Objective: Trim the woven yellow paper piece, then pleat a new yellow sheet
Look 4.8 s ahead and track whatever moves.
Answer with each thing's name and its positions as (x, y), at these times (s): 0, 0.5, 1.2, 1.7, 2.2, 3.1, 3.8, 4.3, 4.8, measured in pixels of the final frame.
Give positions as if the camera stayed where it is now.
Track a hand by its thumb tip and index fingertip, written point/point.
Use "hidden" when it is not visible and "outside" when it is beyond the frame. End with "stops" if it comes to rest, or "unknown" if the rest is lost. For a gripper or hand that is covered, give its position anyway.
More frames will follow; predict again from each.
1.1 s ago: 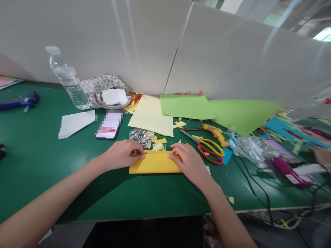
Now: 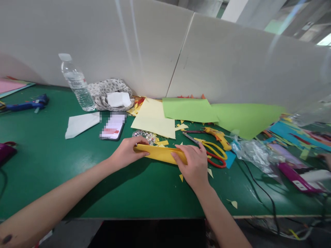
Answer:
folded yellow paper sheet: (162, 154) (161, 148) (161, 135) (155, 139) (149, 142) (146, 154) (144, 160) (151, 160) (155, 165)
left hand: (148, 152)/(149, 146) (150, 147)/(146, 142) (159, 156)/(159, 139) (155, 152)/(155, 140) (156, 156)/(155, 143) (143, 135)/(143, 130) (137, 135)/(140, 124) (139, 133)/(141, 123) (139, 128)/(137, 129)
right hand: (173, 153)/(174, 147) (155, 144)/(156, 141) (168, 136)/(167, 136) (162, 139)/(158, 147) (157, 144)/(152, 141) (155, 148)/(164, 159) (151, 153)/(151, 165) (155, 151)/(163, 161) (158, 153)/(173, 160)

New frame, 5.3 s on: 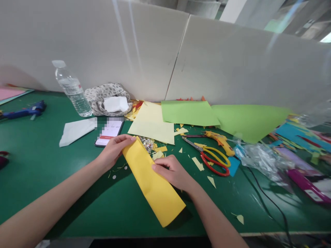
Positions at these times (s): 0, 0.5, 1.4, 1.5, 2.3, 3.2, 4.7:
folded yellow paper sheet: (151, 180) (151, 196) (145, 196) (143, 198) (149, 194) (150, 185) (158, 152)
left hand: (137, 139)/(136, 141) (141, 145)/(139, 148) (140, 146)/(135, 150) (140, 147)/(135, 150) (140, 145)/(136, 146) (137, 141)/(137, 142) (137, 144)/(138, 143)
right hand: (152, 165)/(167, 173) (149, 165)/(152, 175) (142, 166)/(140, 165) (142, 168)/(139, 166) (144, 165)/(142, 160) (146, 165)/(143, 157) (169, 147)/(165, 147)

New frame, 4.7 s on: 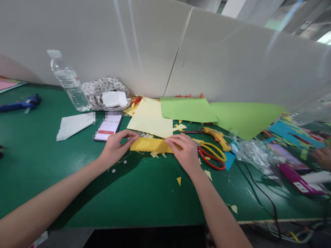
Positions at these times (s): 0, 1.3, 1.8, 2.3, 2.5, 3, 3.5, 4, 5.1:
folded yellow paper sheet: (158, 145) (160, 148) (157, 153) (153, 157) (153, 157) (152, 156) (154, 155) (153, 153) (155, 145)
left hand: (137, 138)/(138, 137) (140, 145)/(142, 144) (140, 145)/(142, 143) (144, 151)/(148, 149) (144, 150)/(148, 148) (144, 149)/(147, 146) (143, 148)/(146, 144) (144, 146)/(144, 142) (138, 138)/(137, 137)
right hand: (168, 141)/(165, 141) (161, 144)/(159, 135) (159, 146)/(158, 148) (152, 149)/(150, 147) (152, 151)/(151, 145) (153, 148)/(152, 147) (154, 147)/(152, 146) (155, 146)/(154, 145) (169, 138)/(172, 139)

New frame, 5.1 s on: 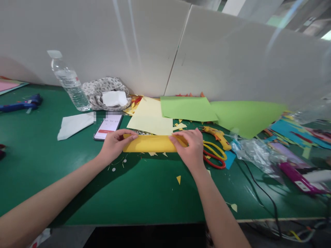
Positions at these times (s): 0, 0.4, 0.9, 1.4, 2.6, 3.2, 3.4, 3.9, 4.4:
folded yellow paper sheet: (155, 144) (153, 142) (154, 141) (153, 142) (154, 146) (153, 147) (154, 149) (154, 152) (154, 152)
left hand: (137, 137)/(137, 136) (135, 134)/(134, 134) (134, 134)/(133, 133) (134, 134)/(133, 133) (136, 137)/(136, 137) (137, 139)/(137, 138) (138, 141)/(139, 140) (140, 143)/(141, 144) (141, 144)/(140, 143)
right hand: (168, 137)/(171, 137) (175, 134)/(177, 135) (177, 135)/(177, 133) (177, 135)/(178, 137) (170, 140)/(172, 141) (169, 140)/(170, 144) (165, 144)/(165, 144) (164, 145)/(166, 148) (163, 145)/(164, 146)

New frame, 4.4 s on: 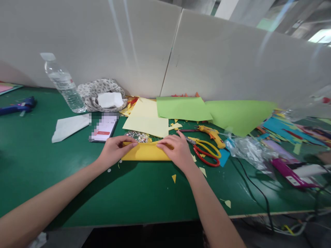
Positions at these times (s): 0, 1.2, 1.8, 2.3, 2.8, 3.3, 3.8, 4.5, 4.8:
right hand: (158, 144)/(159, 145) (168, 134)/(169, 138) (171, 132)/(171, 129) (170, 134)/(170, 136) (159, 142)/(158, 143) (155, 148)/(152, 144) (154, 147)/(157, 144) (157, 144)/(155, 147) (156, 143)/(154, 146)

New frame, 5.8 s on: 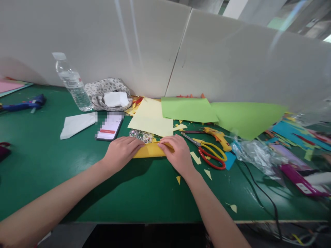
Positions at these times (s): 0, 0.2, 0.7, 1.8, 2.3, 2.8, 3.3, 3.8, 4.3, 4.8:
folded yellow paper sheet: (151, 150) (151, 150) (150, 150) (155, 149) (158, 149) (156, 150) (155, 149) (149, 139) (147, 135) (143, 131)
left hand: (142, 145)/(143, 145) (141, 145)/(143, 145) (140, 145)/(143, 144) (147, 145)/(146, 148) (148, 145)/(148, 149) (148, 148)/(149, 147) (148, 147)/(147, 148) (141, 137)/(140, 139) (140, 136)/(138, 139) (139, 134)/(135, 136)
right hand: (160, 144)/(160, 144) (159, 146)/(159, 141) (160, 144)/(159, 141) (151, 149)/(153, 140) (152, 149)/(155, 140) (151, 151)/(154, 143) (155, 147)/(158, 139) (158, 143)/(161, 136) (155, 143)/(153, 148) (151, 148)/(158, 151)

